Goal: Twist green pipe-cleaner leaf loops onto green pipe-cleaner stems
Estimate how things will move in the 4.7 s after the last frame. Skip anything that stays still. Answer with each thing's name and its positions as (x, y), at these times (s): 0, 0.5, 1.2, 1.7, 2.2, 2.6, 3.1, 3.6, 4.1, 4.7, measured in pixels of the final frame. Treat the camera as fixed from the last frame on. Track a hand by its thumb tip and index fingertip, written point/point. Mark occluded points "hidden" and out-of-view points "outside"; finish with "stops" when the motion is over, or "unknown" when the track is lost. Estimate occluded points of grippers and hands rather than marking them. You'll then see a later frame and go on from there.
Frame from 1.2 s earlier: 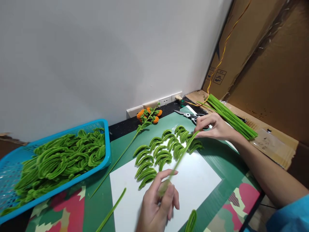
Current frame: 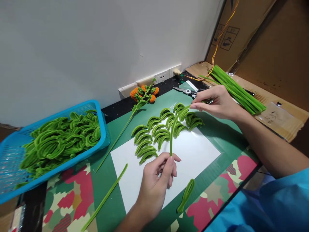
green pipe cleaner: (175, 121) (186, 141) (182, 137) (182, 143) (183, 145) (185, 147) (187, 150) (184, 148) stops
left hand: (173, 156)/(179, 164) (174, 157)/(178, 172) (178, 161)/(185, 167) (179, 163)/(184, 167) (181, 163)/(187, 166) (189, 172)/(188, 180) (188, 173)/(186, 187) (187, 174)/(189, 190) (186, 172)/(190, 188) (188, 175)/(191, 189)
right hand: (189, 110)/(193, 112) (206, 178)/(194, 168) (188, 143)/(186, 137) (187, 141)/(186, 138) (188, 141)/(188, 141) (192, 147)/(193, 149) (195, 133)/(187, 141) (188, 132)/(180, 133) (186, 122)/(178, 137) (188, 122)/(185, 138)

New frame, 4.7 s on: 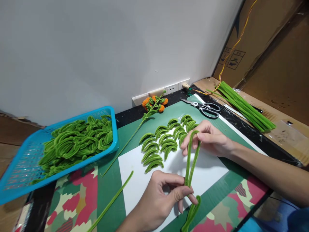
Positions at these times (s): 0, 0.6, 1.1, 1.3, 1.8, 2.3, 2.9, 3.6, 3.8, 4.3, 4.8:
green pipe cleaner: (192, 159) (192, 159) (194, 160) (194, 160) (193, 160) (192, 158) (194, 162) (189, 159) (190, 160) (190, 161) (188, 165)
left hand: (197, 188)/(199, 204) (197, 186)/(198, 205) (197, 185)/(197, 204) (196, 184)/(197, 203) (197, 185)/(196, 204) (198, 187)/(192, 201) (200, 197)/(190, 204) (193, 186)/(185, 198) (195, 189)/(185, 200) (196, 195)/(187, 205) (197, 197)/(184, 209)
right hand: (199, 133)/(196, 149) (201, 139)/(186, 132) (204, 142)/(195, 133) (204, 141)/(197, 133) (203, 139)/(198, 132) (200, 134)/(191, 132) (206, 137)/(199, 134) (196, 133)/(189, 128) (196, 134)/(191, 129) (195, 135)/(192, 131) (191, 136)/(189, 132)

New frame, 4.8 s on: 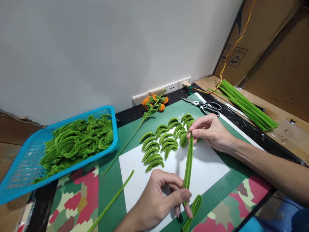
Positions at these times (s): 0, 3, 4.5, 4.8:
green pipe cleaner: (189, 164) (177, 151) (184, 147) (180, 149)
left hand: (198, 196)/(184, 208) (165, 158)/(170, 156) (165, 159)/(170, 167) (164, 156)/(171, 176)
right hand: (192, 135)/(190, 131) (193, 141)/(189, 136) (195, 153)/(177, 149) (193, 154)/(180, 155)

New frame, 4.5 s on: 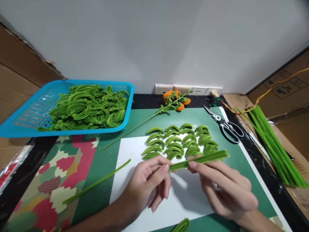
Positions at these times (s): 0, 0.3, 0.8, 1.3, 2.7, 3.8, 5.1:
green pipe cleaner: (196, 161) (191, 162) (196, 165) (201, 168) (187, 176) (182, 174) (179, 194)
left hand: (171, 164)/(170, 172) (171, 161)/(170, 184) (173, 164)/(171, 180) (179, 170)/(176, 191) (180, 172)/(178, 172) (179, 170)/(170, 174) (186, 194)/(179, 196)
right hand: (205, 173)/(192, 163) (203, 174)/(192, 171) (196, 183)/(184, 182) (195, 173)/(192, 180) (186, 180)/(183, 177) (195, 180)/(192, 180) (174, 208)/(182, 214)

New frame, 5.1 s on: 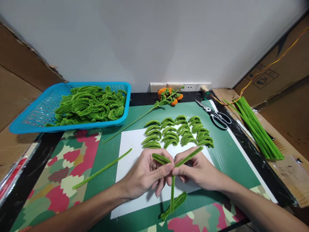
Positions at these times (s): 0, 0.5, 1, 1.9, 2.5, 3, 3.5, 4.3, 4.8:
green pipe cleaner: (173, 168) (176, 157) (176, 156) (177, 160) (174, 155) (174, 161) (175, 160) (175, 159) (176, 163)
left hand: (178, 165)/(173, 171) (172, 150)/(172, 158) (177, 156)/(173, 157) (178, 161)/(175, 163) (176, 157)/(171, 158) (176, 162)/(170, 163) (177, 159)/(173, 160) (177, 161)/(173, 161) (175, 162)/(173, 163)
right hand: (168, 175)/(177, 185) (178, 160)/(176, 166) (182, 162)/(179, 166) (180, 162)/(186, 175) (181, 154)/(179, 157) (186, 163)/(179, 159) (193, 167)/(178, 158) (190, 167)/(179, 160) (182, 168)/(181, 164)

